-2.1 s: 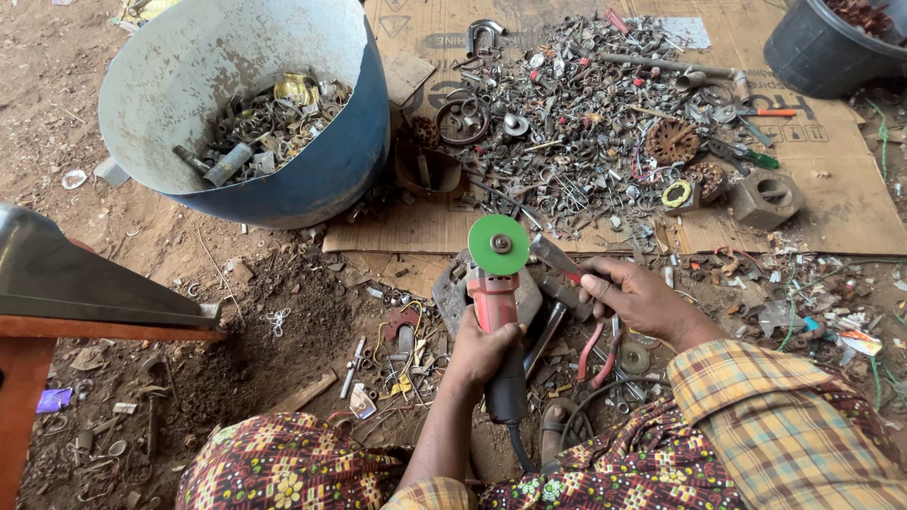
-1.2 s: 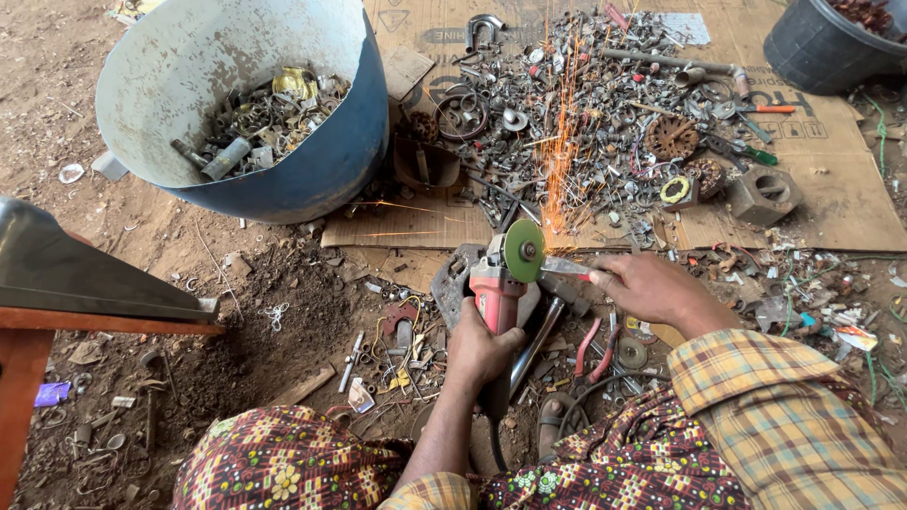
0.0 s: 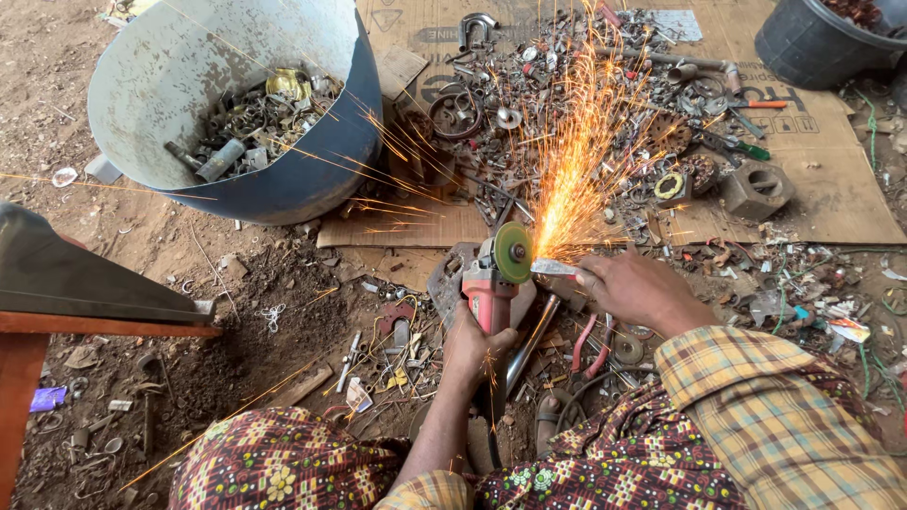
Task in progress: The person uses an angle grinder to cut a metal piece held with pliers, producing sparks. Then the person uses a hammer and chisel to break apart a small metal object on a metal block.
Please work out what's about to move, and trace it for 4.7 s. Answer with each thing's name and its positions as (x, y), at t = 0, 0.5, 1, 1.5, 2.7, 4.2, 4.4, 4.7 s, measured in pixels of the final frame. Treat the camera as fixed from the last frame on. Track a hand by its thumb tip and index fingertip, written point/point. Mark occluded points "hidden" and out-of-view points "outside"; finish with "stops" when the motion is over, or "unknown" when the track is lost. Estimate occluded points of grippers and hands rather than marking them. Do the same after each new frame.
left hand: (514, 334)/(473, 307) (512, 334)/(469, 308) (510, 336)/(470, 310) (513, 339)/(474, 314) (516, 322)/(489, 290) (516, 323)/(486, 296) stops
right hand: (580, 279)/(583, 265) (578, 278)/(582, 269) (580, 281)/(586, 277) (583, 283)/(585, 275) (592, 256)/(588, 273) (574, 271)/(578, 250) (576, 274)/(578, 255) (585, 279)/(579, 259)

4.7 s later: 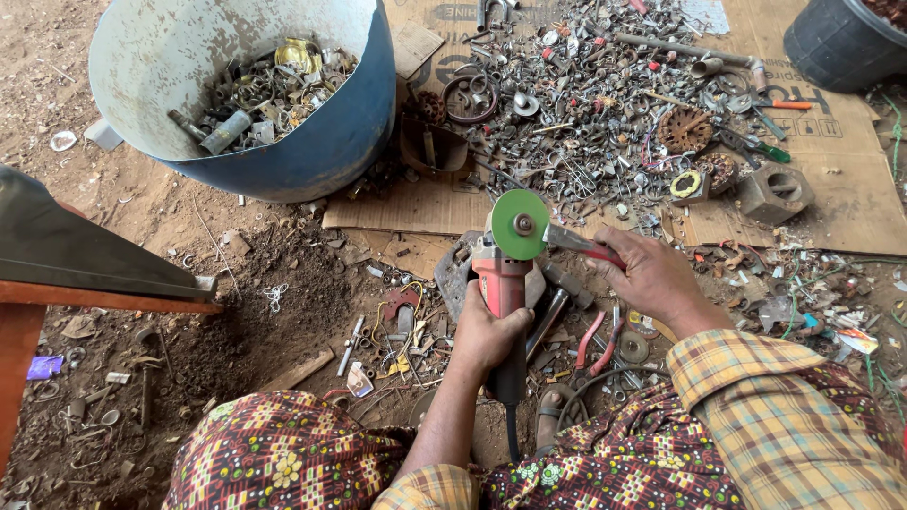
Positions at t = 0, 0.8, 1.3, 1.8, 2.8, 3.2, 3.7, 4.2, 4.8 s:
red angle grinder with green disc: (505, 296) (506, 300) (506, 310) (505, 311) (507, 324) (506, 329) (507, 334) (511, 337) (513, 340)
red-handled metal tool: (584, 246) (580, 249) (571, 256) (571, 258) (564, 271) (562, 279) (562, 286) stops
left hand: (526, 314)/(495, 286) (528, 318)/(500, 294) (529, 327)/(503, 304) (525, 330)/(501, 305) (523, 336)/(512, 310) (524, 342)/(514, 327) (521, 348)/(514, 343) (525, 349)/(521, 343) (526, 345)/(525, 342)
right hand: (601, 272)/(595, 252) (600, 272)/(590, 246) (583, 268)/(585, 250) (582, 269)/(584, 251) (579, 283)/(580, 281) (574, 288)/(575, 278) (571, 293)/(569, 281) (573, 297)/(574, 290) (573, 297)/(575, 290)

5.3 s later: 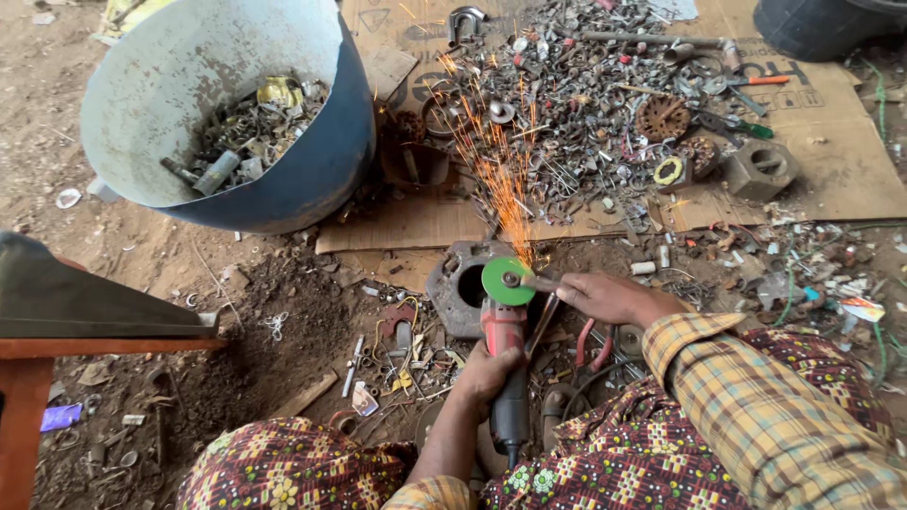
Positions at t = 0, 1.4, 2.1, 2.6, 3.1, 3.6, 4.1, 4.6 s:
red angle grinder with green disc: (505, 341) (572, 338) (571, 336) (570, 337) stops
red-handled metal tool: (551, 286) (649, 293) stops
left hand: (520, 352)/(514, 341) (585, 360)/(575, 327) (583, 358)/(579, 327) (583, 357)/(578, 336) (581, 357)/(572, 330) (584, 359)/(572, 334) (579, 354)/(567, 322) (579, 354)/(566, 325)
right hand: (557, 293)/(562, 289) (661, 296)/(664, 310) (663, 293)/(653, 297) (661, 295)/(651, 293) (660, 296)/(654, 304) stops

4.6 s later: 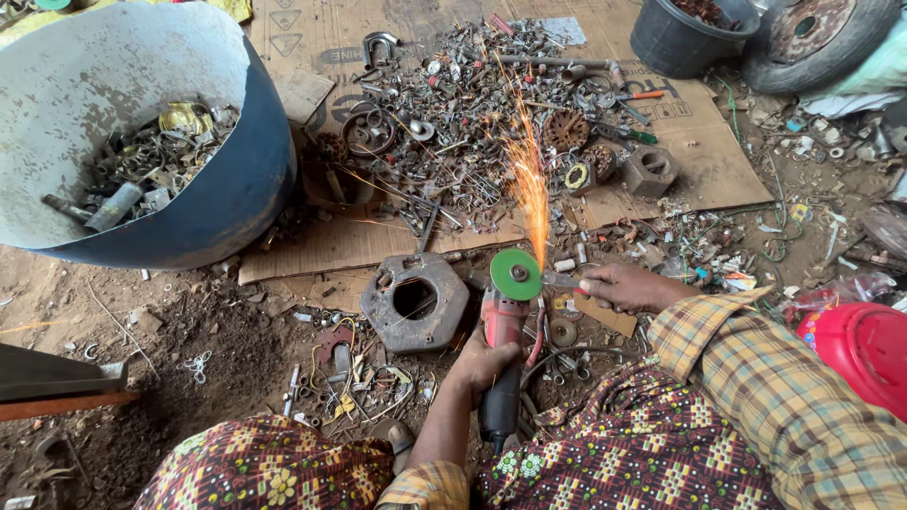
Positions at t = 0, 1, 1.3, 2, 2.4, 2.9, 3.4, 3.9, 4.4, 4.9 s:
right hand: (584, 288)/(582, 296) (573, 286)/(570, 272) stops

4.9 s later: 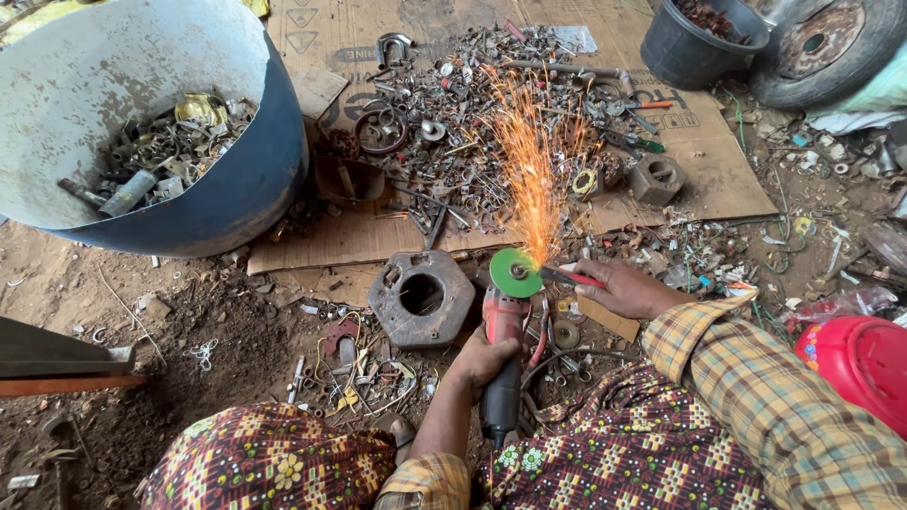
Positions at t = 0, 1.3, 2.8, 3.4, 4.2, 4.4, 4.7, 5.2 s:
red angle grinder with green disc: (505, 333) (508, 330) (518, 315) (521, 323) (526, 331) stops
red-handled metal tool: (572, 278) (572, 276) (581, 258) (590, 267) (594, 275) (595, 276) stops
left hand: (519, 343)/(518, 331) (519, 346)/(510, 322) (530, 330)/(518, 312) (530, 337)/(524, 313) (535, 345)/(528, 319) (534, 351)/(534, 323) (533, 350)/(528, 319) (535, 354)/(521, 322)
right hand: (579, 292)/(576, 275) (578, 272)/(583, 288) (589, 267)/(588, 258) (596, 275)/(594, 261) (602, 284)/(598, 268) (607, 285)/(605, 276) stops

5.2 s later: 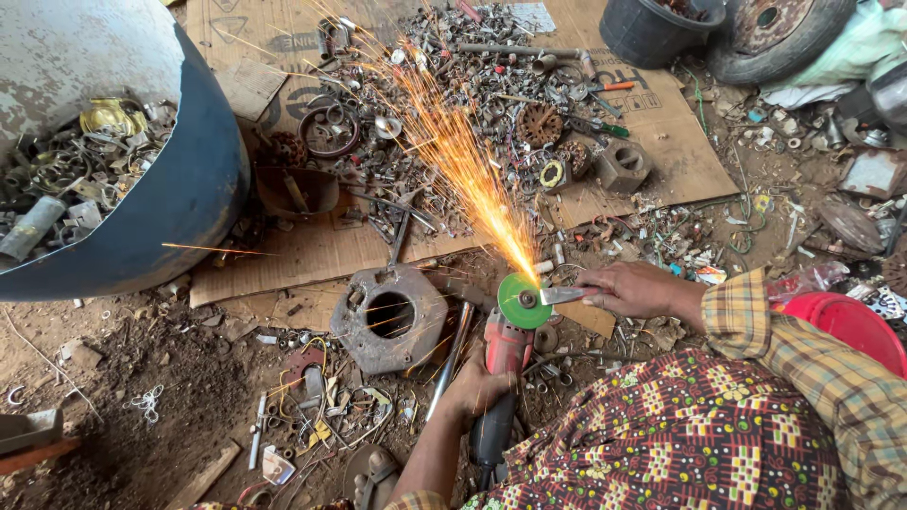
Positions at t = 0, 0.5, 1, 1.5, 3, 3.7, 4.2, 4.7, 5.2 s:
left hand: (516, 382)/(497, 344) (513, 377)/(504, 343) (509, 365)/(497, 339) (514, 372)/(497, 340) stops
right hand: (587, 304)/(580, 282) (587, 303)/(581, 287) (583, 280)/(587, 293) (578, 294)/(578, 303) (579, 294)/(577, 294) (582, 292)/(585, 300) (580, 295)/(581, 302) stops

